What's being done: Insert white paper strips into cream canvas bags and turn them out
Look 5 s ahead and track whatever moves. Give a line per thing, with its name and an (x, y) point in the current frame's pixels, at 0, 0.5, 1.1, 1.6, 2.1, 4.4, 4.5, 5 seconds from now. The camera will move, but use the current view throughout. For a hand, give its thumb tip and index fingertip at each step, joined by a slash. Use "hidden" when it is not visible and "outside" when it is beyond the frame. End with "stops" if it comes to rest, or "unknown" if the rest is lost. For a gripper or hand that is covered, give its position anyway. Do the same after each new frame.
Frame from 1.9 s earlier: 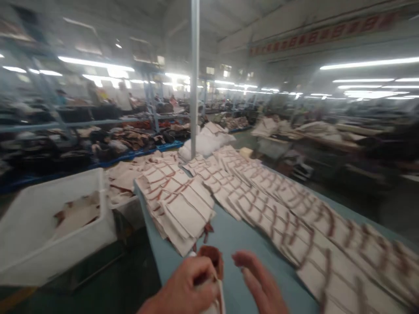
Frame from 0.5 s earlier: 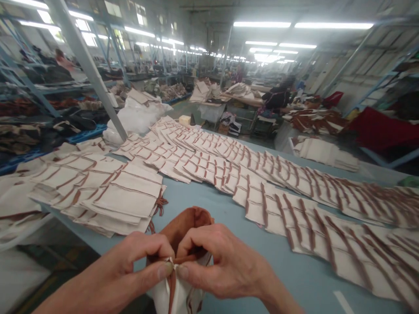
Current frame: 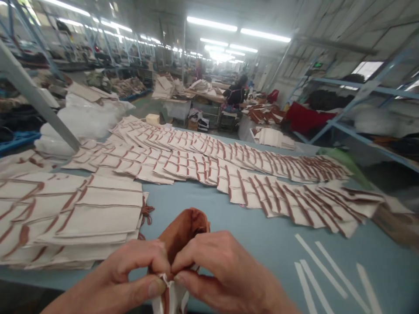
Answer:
cream canvas bag with brown lining: (178, 262) (156, 281) outside outside (217, 307) hidden hidden hidden
white paper strip: (304, 288) (304, 288) (304, 288) (304, 288) (304, 288) (293, 268) (292, 266) (290, 255)
left hand: (163, 279)/(153, 296) (153, 295)/(143, 312) outside outside (218, 274)/(202, 282) unknown
right hand: (171, 276)/(169, 288) (148, 300)/(158, 313) outside outside (218, 261)/(218, 266) (296, 271)/(300, 270) (295, 267)/(300, 267) (306, 250)/(298, 260)

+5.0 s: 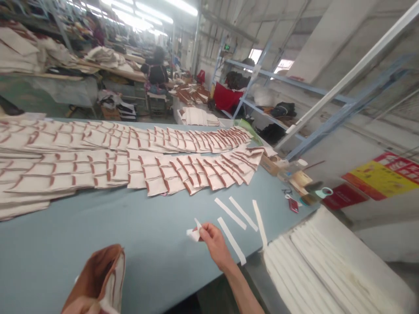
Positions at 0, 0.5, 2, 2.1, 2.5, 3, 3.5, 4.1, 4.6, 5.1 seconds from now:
white paper strip: (194, 232) hidden hidden hidden hidden hidden hidden hidden hidden outside
right hand: (197, 225)/(196, 235) (112, 295)/(102, 306) outside outside outside unknown

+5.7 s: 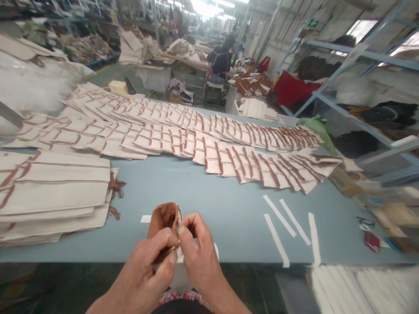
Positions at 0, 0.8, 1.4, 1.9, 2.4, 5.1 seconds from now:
cream canvas bag with brown lining: (169, 237) (180, 266) (183, 282) (188, 279) (184, 276) hidden
white paper strip: (215, 253) outside outside outside (182, 308) hidden
left hand: (172, 246)/(169, 269) (181, 272)/(166, 298) (173, 291)/(182, 309) (171, 292)/(184, 290) (172, 266)/(152, 286) unknown
right hand: (179, 229)/(180, 236) (185, 281)/(200, 283) (193, 305)/(203, 306) (202, 299)/(202, 305) (195, 286)/(194, 293) unknown

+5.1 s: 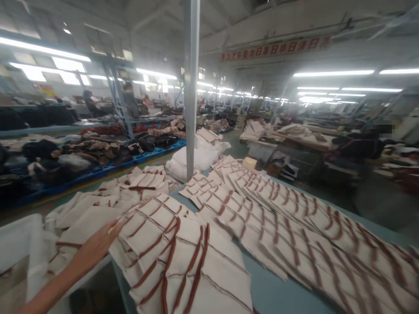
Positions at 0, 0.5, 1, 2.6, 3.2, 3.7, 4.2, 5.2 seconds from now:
cream canvas bag with brown lining: (219, 275) (218, 284) outside hidden hidden hidden hidden hidden

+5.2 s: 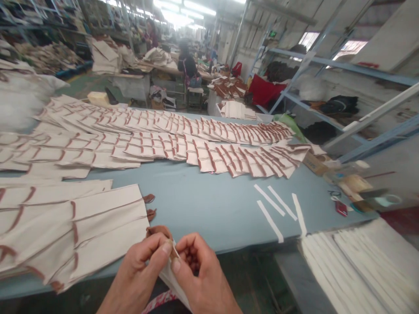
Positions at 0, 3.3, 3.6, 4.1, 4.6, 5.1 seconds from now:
cream canvas bag with brown lining: (169, 266) (210, 228) (220, 226) (214, 246) (217, 248) (222, 237)
white paper strip: (270, 221) (211, 224) (212, 222) (214, 249) (220, 246) (224, 248)
left hand: (173, 240)/(163, 270) (222, 205)/(217, 221) (231, 211)/(223, 225) (227, 235)/(217, 247) (210, 234)/(203, 264) (228, 218)/(213, 247)
right hand: (167, 257)/(174, 259) (222, 197)/(218, 217) (223, 196)/(222, 215) (228, 224)/(220, 245) (232, 223)/(230, 241) (231, 233)/(238, 245)

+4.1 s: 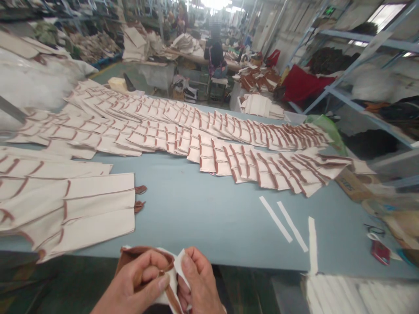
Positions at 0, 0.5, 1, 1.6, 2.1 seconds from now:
cream canvas bag with brown lining: (160, 279) (160, 286) (156, 282) (135, 290) (136, 280)
white paper strip: (181, 266) (184, 273) (174, 294) (161, 278) (164, 273)
left hand: (176, 273)/(170, 276) (153, 266)/(146, 294) (163, 263)/(148, 287) (145, 269)/(138, 293) (147, 265)/(151, 273)
right hand: (186, 254)/(179, 272) (182, 261)/(186, 275) (169, 281)/(177, 299) (156, 270)/(163, 287) (153, 260)/(161, 278)

